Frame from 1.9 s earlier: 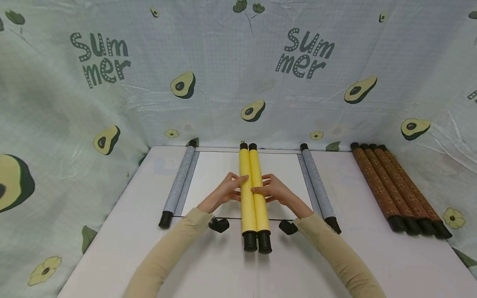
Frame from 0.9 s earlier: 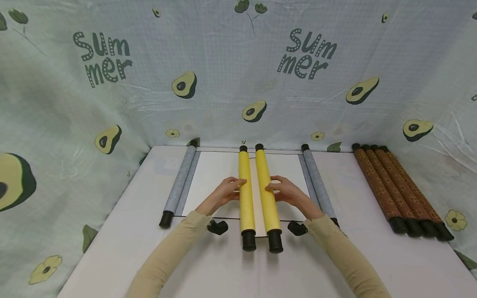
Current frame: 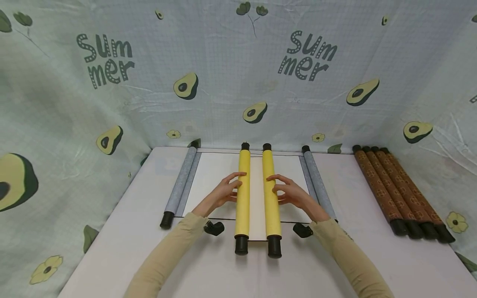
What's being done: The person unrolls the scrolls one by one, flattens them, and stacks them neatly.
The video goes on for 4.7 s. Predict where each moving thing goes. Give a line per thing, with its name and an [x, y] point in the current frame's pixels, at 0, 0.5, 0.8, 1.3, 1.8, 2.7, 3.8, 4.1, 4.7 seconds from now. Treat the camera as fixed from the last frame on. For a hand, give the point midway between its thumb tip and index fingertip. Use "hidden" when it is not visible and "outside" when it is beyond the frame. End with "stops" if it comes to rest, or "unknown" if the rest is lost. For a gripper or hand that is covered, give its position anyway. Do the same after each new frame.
right hand: [266, 184] [267, 184] [270, 183] [273, 183] [274, 183] [277, 184] [282, 188] stops

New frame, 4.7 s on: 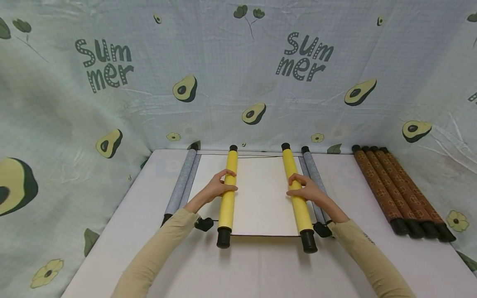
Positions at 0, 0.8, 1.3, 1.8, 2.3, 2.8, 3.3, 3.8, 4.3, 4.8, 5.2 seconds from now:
left hand: [233, 183] [232, 183] [229, 183] [224, 183] [222, 184] [221, 184] [217, 183] [215, 185] [211, 184] [211, 185] [208, 183]
right hand: [285, 189] [290, 188] [293, 187] [296, 187] [301, 186] [304, 189] [308, 188] [313, 189] [316, 188] [319, 189] [323, 187]

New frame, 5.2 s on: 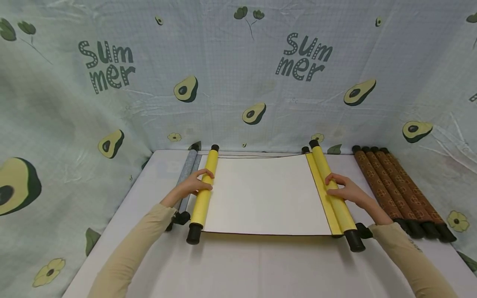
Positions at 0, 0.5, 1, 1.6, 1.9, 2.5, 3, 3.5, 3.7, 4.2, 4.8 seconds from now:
left hand: [209, 183] [209, 179] [206, 179] [206, 182] [203, 182] [202, 186] [196, 183] [194, 182] [194, 181] [192, 185] [192, 180]
right hand: [324, 188] [327, 185] [330, 186] [333, 186] [336, 186] [338, 189] [338, 193] [341, 192] [342, 192] [344, 190] [345, 186]

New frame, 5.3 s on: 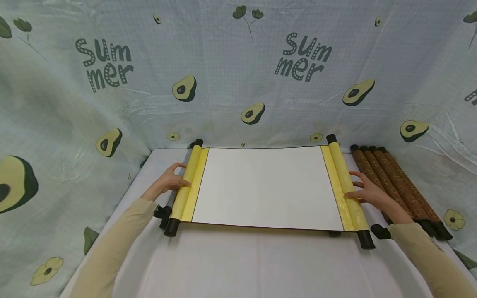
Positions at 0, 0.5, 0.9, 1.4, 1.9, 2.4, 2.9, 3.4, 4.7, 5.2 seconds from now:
left hand: [185, 175] [183, 173] [186, 172] [184, 174] [191, 177] [193, 189] [188, 202] [187, 201] [214, 201] [225, 211]
right hand: [343, 182] [339, 181] [336, 180] [332, 180] [331, 183] [331, 190] [336, 204] [335, 205] [375, 197] [377, 197]

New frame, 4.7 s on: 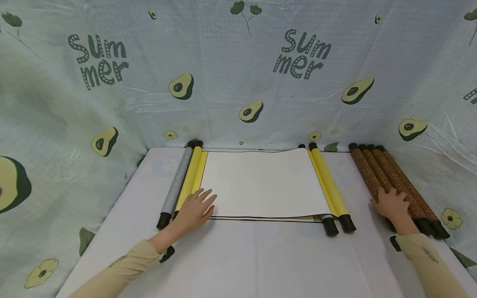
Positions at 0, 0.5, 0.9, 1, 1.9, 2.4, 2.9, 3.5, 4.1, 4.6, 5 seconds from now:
brown patterned scroll: [378, 184] [378, 184] [378, 184] [378, 184] [375, 186] [356, 175] [326, 173] [290, 183] [268, 193] stops
left hand: [212, 201] [223, 211] [222, 213] [222, 213] [221, 212] [222, 213] [221, 213] [223, 215] [225, 216] [231, 216] [236, 212]
right hand: [374, 195] [376, 195] [376, 195] [375, 196] [371, 196] [354, 189] [327, 186] [290, 196] [271, 208] [269, 213] [268, 214]

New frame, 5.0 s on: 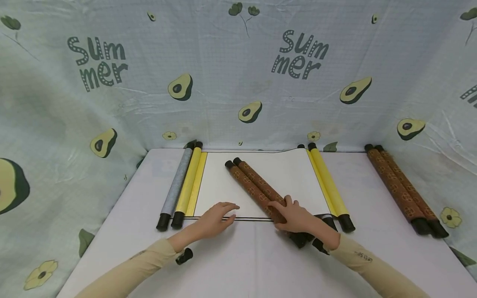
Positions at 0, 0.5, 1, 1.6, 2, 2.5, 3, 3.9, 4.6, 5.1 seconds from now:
brown patterned scroll: [265, 196] [266, 197] [266, 197] [266, 197] [263, 199] [259, 189] [255, 185] [255, 186] stops
left hand: [235, 212] [239, 202] [242, 197] [246, 196] [247, 194] [243, 182] [246, 174] [244, 181] [241, 179] [241, 177]
right hand: [268, 214] [268, 190] [269, 182] [268, 187] [265, 190] [262, 183] [259, 176] [261, 176] [265, 175] [262, 176]

